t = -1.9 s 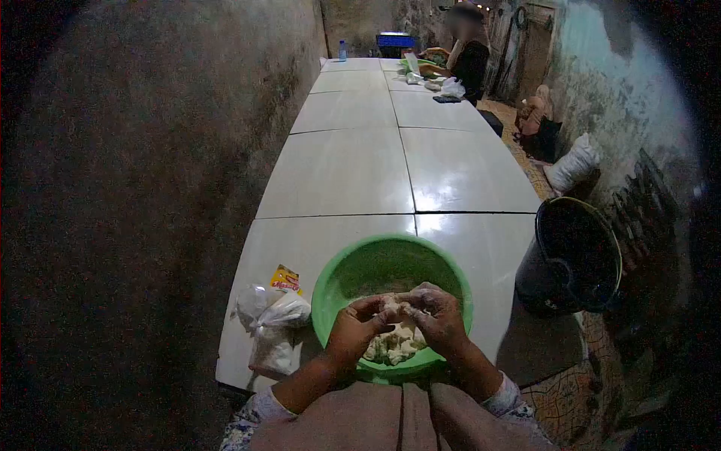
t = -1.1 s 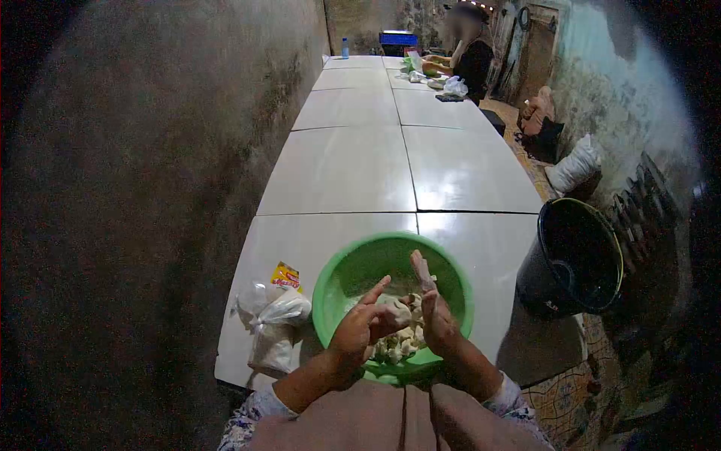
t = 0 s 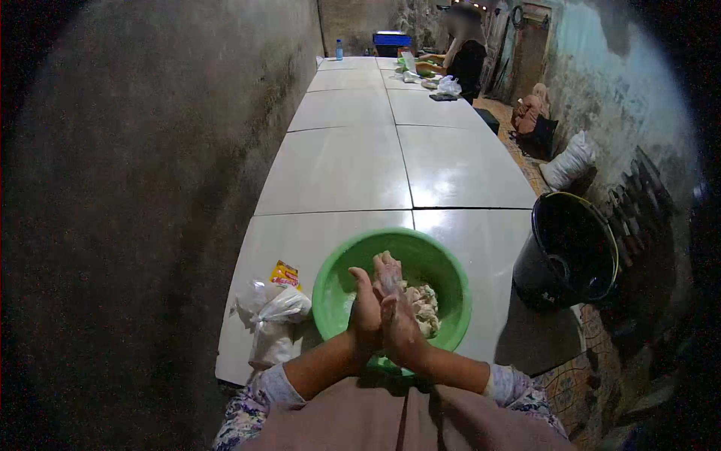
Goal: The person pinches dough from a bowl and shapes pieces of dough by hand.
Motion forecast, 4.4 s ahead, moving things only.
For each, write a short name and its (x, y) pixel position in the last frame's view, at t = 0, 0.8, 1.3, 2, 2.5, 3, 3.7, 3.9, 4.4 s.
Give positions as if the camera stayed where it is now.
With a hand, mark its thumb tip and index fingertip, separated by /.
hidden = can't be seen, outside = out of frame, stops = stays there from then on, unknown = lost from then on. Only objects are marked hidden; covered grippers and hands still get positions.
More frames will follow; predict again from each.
small hand-rolled piece of pale dough: hidden (400, 322) (392, 309) (371, 294) (383, 315) hidden hidden hidden hidden
left hand: (346, 267)/(387, 254) (356, 288)/(395, 273) (349, 277)/(407, 271) (389, 299)/(382, 286) (391, 314)/(391, 297) (390, 304)/(395, 310) (344, 277)/(404, 261) (342, 286)/(388, 259) (337, 279)/(389, 270)
right hand: (363, 298)/(384, 252) (387, 313)/(400, 259) (413, 257)/(418, 240) (409, 297)/(410, 287) (405, 303)/(391, 279) (409, 282)/(393, 255) (390, 274)/(390, 247) (377, 303)/(380, 273) (380, 284)/(384, 254)

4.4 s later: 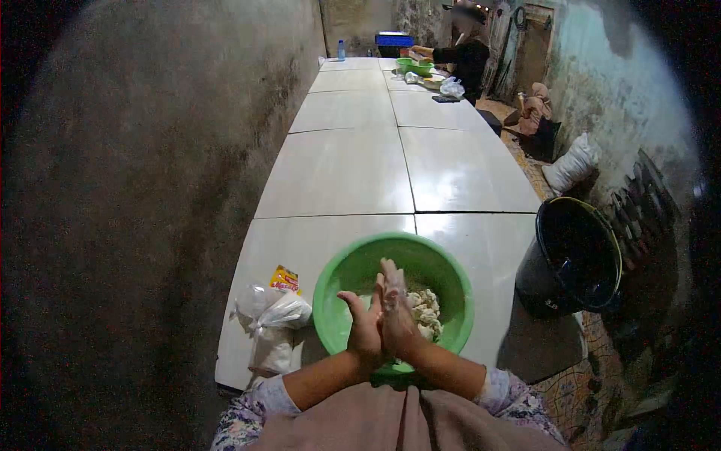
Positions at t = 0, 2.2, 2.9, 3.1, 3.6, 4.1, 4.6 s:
small hand-rolled piece of pale dough: hidden hidden hidden hidden (396, 331) (397, 322) (409, 322)
left hand: (337, 287)/(390, 277) (338, 294)/(387, 262) (342, 294)/(409, 296) (333, 286)/(403, 272) (351, 285)/(418, 297) (342, 293)/(409, 281) (341, 307)/(398, 273)
right hand: (381, 293)/(385, 262) (394, 297)/(403, 254) (381, 289)/(391, 253) (380, 289)/(394, 246) (486, 263)/(443, 228) (397, 331)/(394, 320) (389, 323)/(385, 316)

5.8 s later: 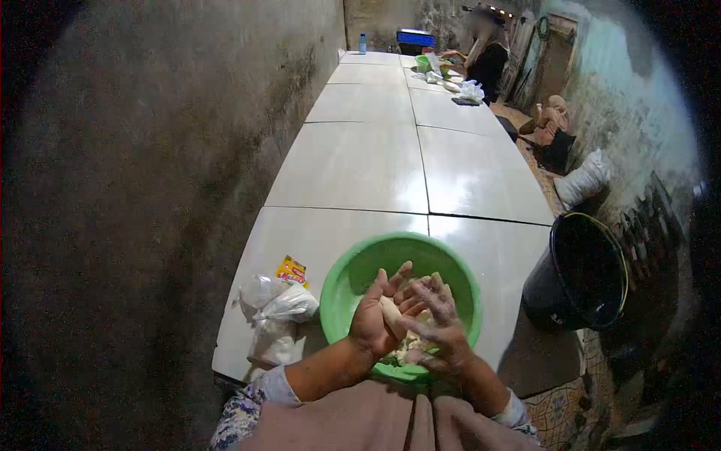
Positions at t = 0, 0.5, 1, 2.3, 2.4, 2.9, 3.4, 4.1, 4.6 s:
small hand-rolled piece of pale dough: (393, 317) (383, 315) (379, 312) (405, 317) (408, 317) (408, 321) hidden hidden (413, 323)
left hand: (382, 268)/(413, 263) (344, 283)/(401, 268) (343, 284)/(394, 268) (372, 290)/(405, 272) (363, 285)/(416, 277) (350, 287)/(415, 273) (361, 286)/(409, 269) (372, 283)/(425, 270) (366, 294)/(413, 257)
right hand: (403, 356)/(397, 321) (391, 323)/(397, 295) (388, 319)/(387, 301) (396, 306)/(410, 258) (399, 299)/(428, 257) (400, 302)/(428, 266) (383, 333)/(382, 274) (408, 295)/(418, 255) (385, 318)/(403, 282)

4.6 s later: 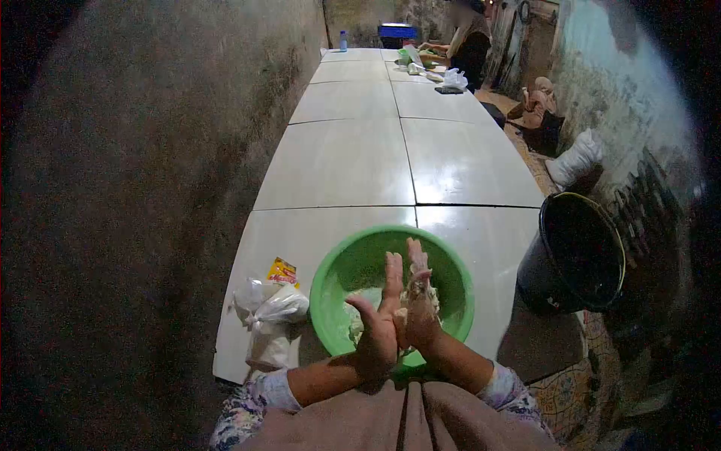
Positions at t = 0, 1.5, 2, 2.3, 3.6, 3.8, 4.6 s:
small hand-rolled piece of pale dough: (400, 316) (379, 309) (375, 306) (379, 301) (404, 298) (407, 301) (417, 312)
left hand: (345, 290)/(394, 250) (371, 272)/(404, 276) (343, 271)/(385, 254) (327, 275)/(380, 256) (352, 282)/(399, 256) (349, 286)/(396, 254) (368, 278)/(433, 283)
right hand: (373, 312)/(390, 275) (420, 312)/(413, 254) (387, 312)/(397, 260) (369, 330)/(380, 275) (388, 289)/(406, 250) (382, 304)/(390, 253) (448, 275)/(465, 222)

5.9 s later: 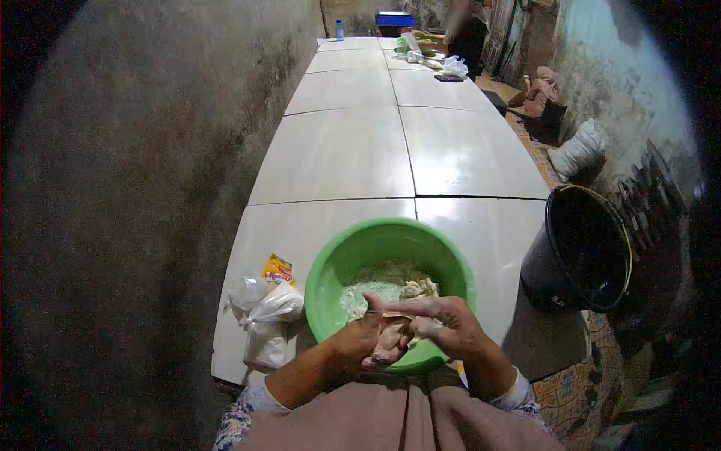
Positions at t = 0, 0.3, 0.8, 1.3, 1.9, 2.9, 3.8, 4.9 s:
small hand-rolled piece of pale dough: (391, 336) (395, 337) (402, 338) (390, 319) (372, 297) (367, 269) stops
small pinch of pale dough: hidden hidden hidden hidden hidden (403, 285) (383, 303) (396, 305)
left hand: (367, 284)/(410, 329) (374, 295)/(405, 332) (384, 303)/(414, 337) (354, 274)/(421, 275) (358, 266)/(390, 275) (355, 308)/(352, 304) (386, 311)/(383, 290) (388, 304)/(389, 299)
right hand: (412, 322)/(395, 299) (393, 323)/(382, 295) (417, 274)/(394, 243) (443, 258)/(414, 251) (445, 267)/(450, 223) (407, 302)/(405, 288) (387, 315)/(378, 293) (414, 297)/(414, 279)

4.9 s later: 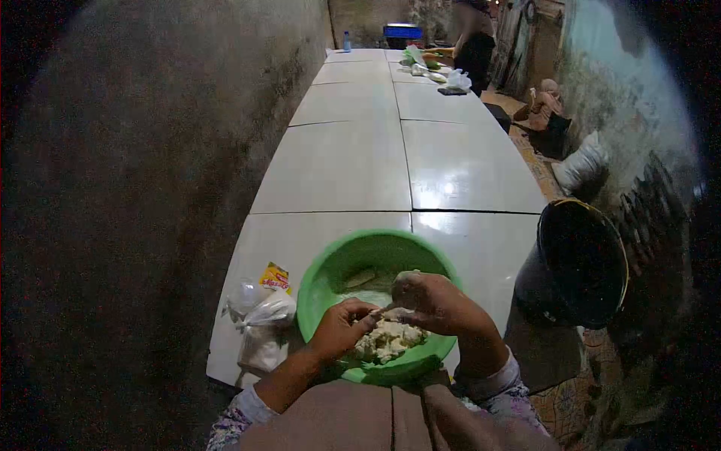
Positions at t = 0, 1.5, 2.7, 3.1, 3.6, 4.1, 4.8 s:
small pinch of pale dough: (383, 315) hidden hidden hidden hidden hidden (398, 310)
left hand: (376, 313)/(378, 309) (330, 262)/(350, 295) (381, 314)/(386, 299) (374, 306)/(380, 299) (372, 308)/(378, 321) (363, 275)/(402, 254) (343, 266)/(385, 252)
right hand: (399, 307)/(400, 291) (409, 305)/(387, 264) (455, 303)/(353, 288) (452, 274)/(360, 264) (467, 288)/(402, 243) (426, 300)/(400, 243) (409, 300)/(395, 244)

